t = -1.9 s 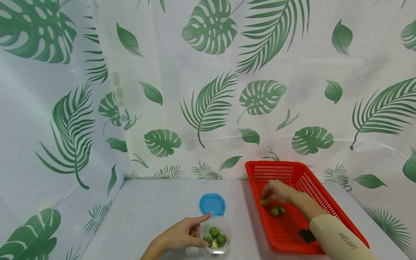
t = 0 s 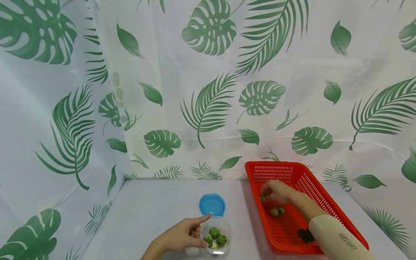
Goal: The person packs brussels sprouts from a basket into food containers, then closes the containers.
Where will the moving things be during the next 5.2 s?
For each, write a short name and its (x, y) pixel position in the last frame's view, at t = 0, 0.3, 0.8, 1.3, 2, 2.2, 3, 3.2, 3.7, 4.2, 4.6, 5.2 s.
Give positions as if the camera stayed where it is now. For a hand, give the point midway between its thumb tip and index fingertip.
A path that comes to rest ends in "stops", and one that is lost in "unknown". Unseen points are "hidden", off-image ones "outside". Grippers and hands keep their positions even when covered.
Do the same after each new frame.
green brussels sprout: (263, 199) (263, 197) (263, 195) (263, 191) (263, 188) (262, 186) (259, 181) (258, 179) (256, 177) (251, 176) (246, 176) (241, 180)
right hand: (267, 200) (268, 198) (268, 196) (266, 191) (266, 189) (266, 186) (264, 181) (263, 180) (261, 178) (256, 179) (253, 179) (248, 183)

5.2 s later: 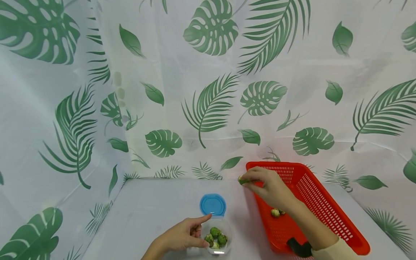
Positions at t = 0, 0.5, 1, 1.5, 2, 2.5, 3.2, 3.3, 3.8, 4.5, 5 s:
green brussels sprout: (242, 181) (237, 186) (234, 194) (234, 196) (234, 197) (232, 201) (229, 207) (229, 207) (226, 211) (222, 216) (222, 220)
right hand: (249, 183) (244, 190) (240, 199) (241, 200) (241, 200) (239, 203) (235, 209) (234, 209) (231, 214) (228, 219) (226, 223)

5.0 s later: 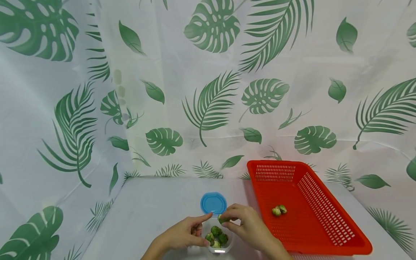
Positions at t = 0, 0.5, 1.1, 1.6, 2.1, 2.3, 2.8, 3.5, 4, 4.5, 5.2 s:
green brussels sprout: (223, 219) (223, 223) (221, 226) stops
right hand: (227, 222) (226, 226) (224, 229) (224, 230) (224, 231) (223, 231) (224, 231) (226, 230) (225, 231) (224, 230) (225, 226)

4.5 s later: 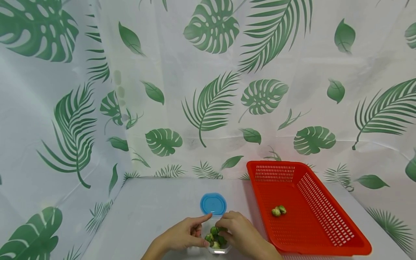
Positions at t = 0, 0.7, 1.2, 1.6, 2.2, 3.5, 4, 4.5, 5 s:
right hand: (223, 230) (225, 227) (231, 220) (236, 213) (241, 204) (257, 187) (261, 184) (263, 182) (265, 183)

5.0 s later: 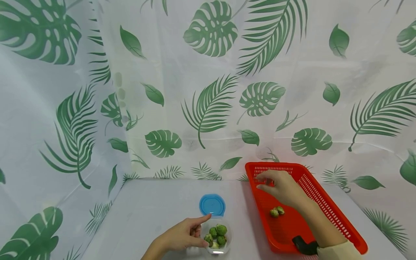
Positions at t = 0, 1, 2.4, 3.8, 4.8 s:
right hand: (263, 184) (265, 184) (267, 186) (273, 198) (276, 204)

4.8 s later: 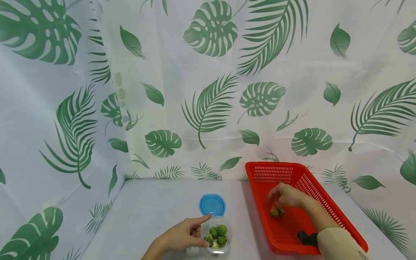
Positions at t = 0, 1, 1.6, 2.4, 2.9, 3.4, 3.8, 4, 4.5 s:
small pale brussels sprout: (274, 212) (274, 213) (274, 213) (273, 213) (273, 213) (272, 210) (271, 207) (271, 203) (269, 196)
right hand: (276, 204) (278, 210) (279, 211) (278, 212) (278, 212) (276, 210) (274, 207) (274, 203) (272, 196)

